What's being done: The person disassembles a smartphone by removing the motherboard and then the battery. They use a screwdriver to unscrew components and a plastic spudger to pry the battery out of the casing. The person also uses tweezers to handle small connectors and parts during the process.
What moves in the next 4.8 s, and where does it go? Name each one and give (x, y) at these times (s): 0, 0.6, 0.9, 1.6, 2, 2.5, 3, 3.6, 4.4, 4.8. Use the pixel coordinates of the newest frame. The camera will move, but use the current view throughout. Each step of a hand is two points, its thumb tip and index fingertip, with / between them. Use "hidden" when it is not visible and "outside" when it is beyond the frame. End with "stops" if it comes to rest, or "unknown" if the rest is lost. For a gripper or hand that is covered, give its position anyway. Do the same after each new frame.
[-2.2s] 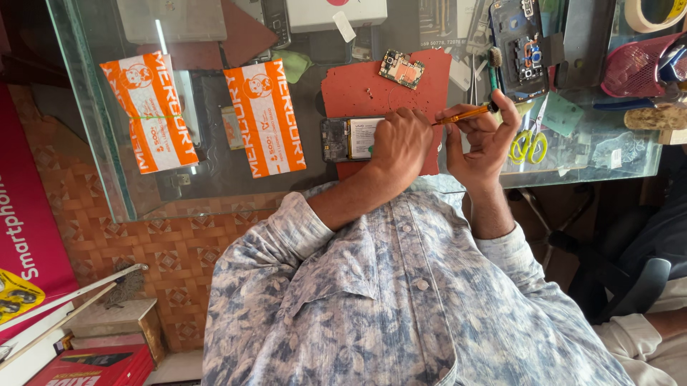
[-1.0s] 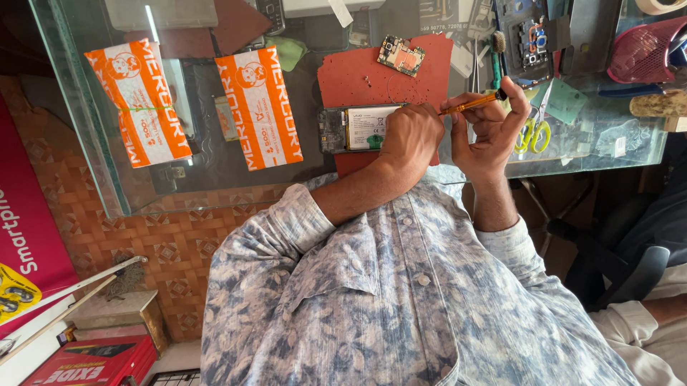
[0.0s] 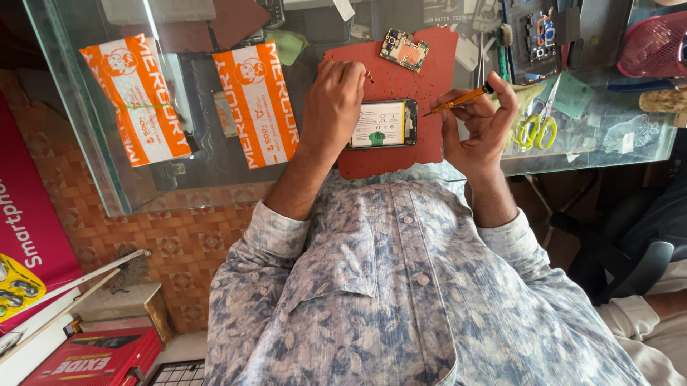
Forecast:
orange precision screwdriver: (459, 100) (458, 102) (459, 100) (454, 101) (453, 105) (449, 97) (430, 98) (433, 94) (430, 98) (428, 106)
rubber-banded bundle of orange Mercury packets: (136, 100) (136, 100) (136, 100) (280, 32) (307, 46) (297, 52) stops
single orange Mercury packet: (258, 105) (255, 99) (276, 111) stops
left hand: (361, 78)/(357, 75) (294, 79)/(227, 62) (248, 76)/(164, 69) (293, 69)/(239, 24) (340, 69)/(285, 27) (405, 154)/(401, 127) (406, 151)/(400, 127) (406, 152)/(397, 129) (404, 149)/(404, 124) (405, 149)/(403, 124)
right hand: (447, 110)/(493, 75) (442, 112)/(491, 85) (443, 112)/(490, 84) (439, 112)/(484, 83) (438, 116)/(483, 93) (434, 105)/(472, 94) (417, 98)/(437, 87) (415, 103)/(440, 90) (423, 103)/(440, 88) (418, 111)/(446, 97)

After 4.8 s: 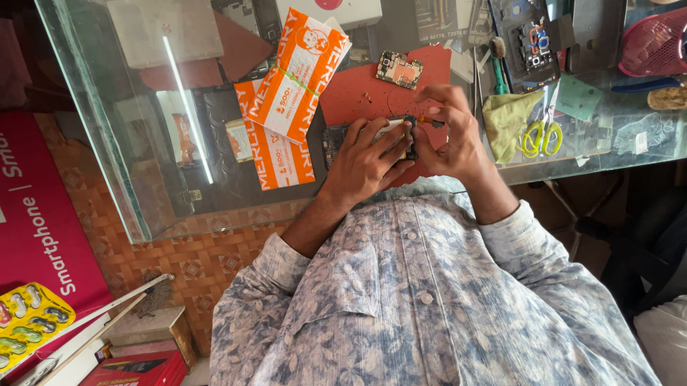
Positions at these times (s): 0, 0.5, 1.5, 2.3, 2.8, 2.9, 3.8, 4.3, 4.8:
orange precision screwdriver: (428, 120) (457, 100) (483, 107) (450, 131) (430, 146) (426, 150) (430, 145) (427, 141) (432, 139)
left hand: (411, 163)/(407, 139) (407, 126)/(405, 124) (415, 117)/(412, 109) (362, 93)/(353, 99) (363, 102)/(355, 103) (366, 109)/(359, 112) (410, 173)/(402, 143) (407, 165)/(406, 145) (408, 166)/(405, 146)
right hand: (420, 126)/(444, 111) (448, 108)/(484, 72) (467, 113)/(515, 84) (435, 141)/(470, 124) (427, 151)/(435, 138) (424, 150)/(427, 139) (426, 153)/(440, 138) (423, 147)/(435, 134) (424, 141)/(437, 120)

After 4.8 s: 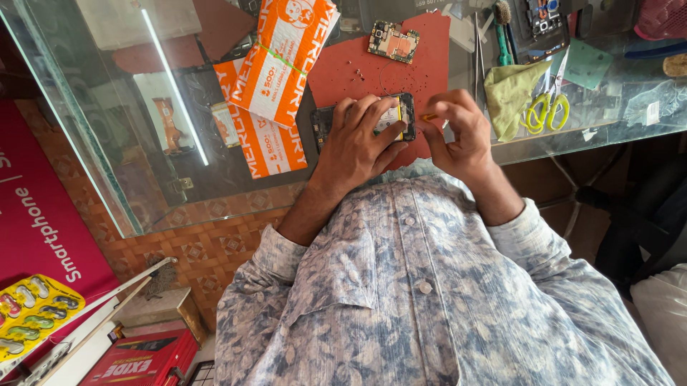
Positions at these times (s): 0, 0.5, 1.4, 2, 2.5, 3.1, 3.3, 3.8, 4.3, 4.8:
orange precision screwdriver: (430, 117) (447, 109) (445, 132) (426, 146) (429, 140) (427, 140) (424, 144) (430, 133) (432, 132) (485, 80)
left hand: (405, 145)/(401, 124) (412, 136)/(405, 123) (413, 131)/(408, 129) (356, 84)/(352, 80) (395, 138)/(373, 106) (398, 148)/(383, 114) (398, 148)/(383, 114) (398, 148)/(382, 114) (400, 148)/(384, 115) (409, 144)/(409, 136)
right hand: (422, 118)/(436, 97) (439, 116)/(464, 94) (436, 140)/(472, 125) (418, 147)/(430, 147) (419, 138)/(437, 135) (410, 144)/(432, 135) (426, 149)/(435, 147) (425, 136)/(439, 123) (424, 143)/(453, 120) (471, 100)/(511, 60)

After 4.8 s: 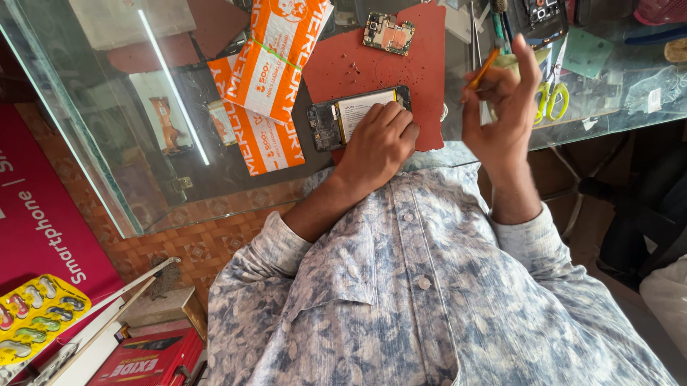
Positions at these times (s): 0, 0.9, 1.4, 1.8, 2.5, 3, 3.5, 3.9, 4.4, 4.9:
orange precision screwdriver: (482, 71) (452, 65) stops
opened smartphone with battery: (360, 118) (364, 118) (365, 123) (379, 130) (383, 131) (382, 130) stops
metal tweezers: (473, 43) (475, 37) (481, 81) (485, 98) (468, 119) (477, 87) (483, 95) (473, 119) (468, 119) (473, 90)
left hand: (407, 138)/(408, 130) (350, 66)/(347, 61) (394, 143)/(369, 94) (408, 153)/(381, 97) (409, 152)/(383, 101) (411, 151)/(387, 102) (407, 153)/(384, 100) stops
right hand: (469, 91)/(509, 49) (480, 52)/(489, 49) (459, 79)/(466, 73) (457, 101)/(464, 90) (448, 118)/(446, 112) (449, 101)/(454, 96) (457, 101)/(461, 95) (446, 118)/(446, 111) (446, 116)/(438, 114) (447, 104)/(450, 98)

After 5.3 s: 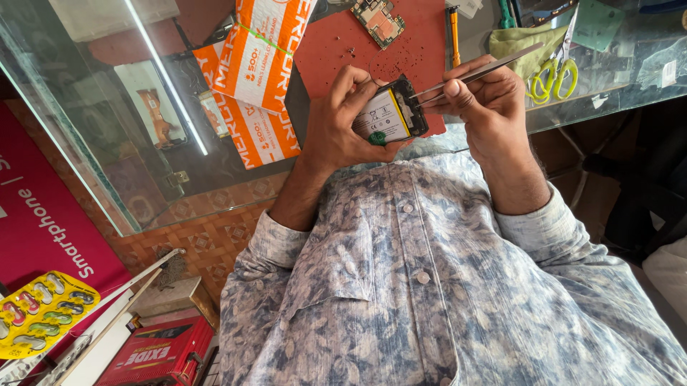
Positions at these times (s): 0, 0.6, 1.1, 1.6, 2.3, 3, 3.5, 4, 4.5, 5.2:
metal tweezers: (477, 72) (466, 76) (461, 66) (465, 75) (424, 78) (398, 87) (409, 116) (409, 106) (445, 119) (444, 86)
left hand: (407, 139)/(382, 84) (403, 129)/(378, 82) (403, 128)/(378, 82) (406, 130)/(376, 83) (400, 126)/(377, 84) (404, 126)/(377, 79) (400, 127)/(378, 78) (402, 125)/(377, 79) (404, 128)/(375, 76) (413, 123)/(398, 95)
right hand: (449, 82)/(450, 77) (438, 83)/(441, 74) (429, 81)/(431, 74) (437, 83)/(438, 77) (426, 96)/(432, 92) (407, 92)/(421, 86) (406, 122)/(424, 108) (413, 105)/(414, 96) (430, 127)/(425, 123) (440, 97)/(436, 102)

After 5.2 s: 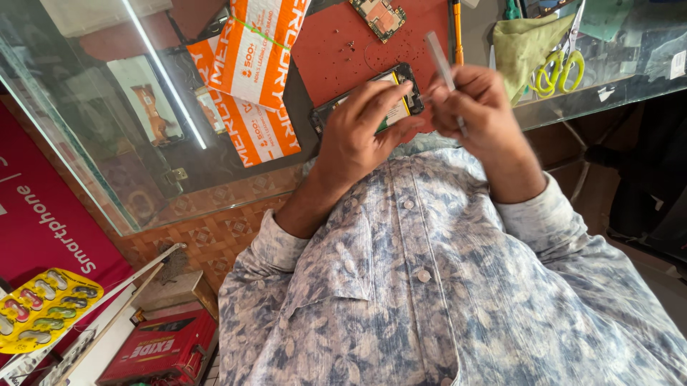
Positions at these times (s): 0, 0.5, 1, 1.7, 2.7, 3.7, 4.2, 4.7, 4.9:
orange precision screwdriver: (457, 39) (457, 39) (481, 44) (429, 101) (427, 91) (388, 129) (381, 151) (444, 81) (439, 80)
metal tweezers: (448, 81) (492, 26) stops
left hand: (414, 118)/(399, 89) (340, 75)/(333, 77) (374, 106)/(363, 105) (377, 106)/(367, 99) (314, 61)/(303, 68) (306, 91)/(293, 96) (314, 90)/(298, 89) (296, 90)/(290, 83) (301, 90)/(289, 92)
right hand: (442, 90)/(438, 95) (484, 45)/(497, 23) (467, 53)/(490, 38) (416, 95)/(436, 95) (408, 84)/(433, 72) (407, 106)/(398, 97) (407, 139)/(390, 135) (435, 89)/(469, 72) (432, 88)/(463, 73)

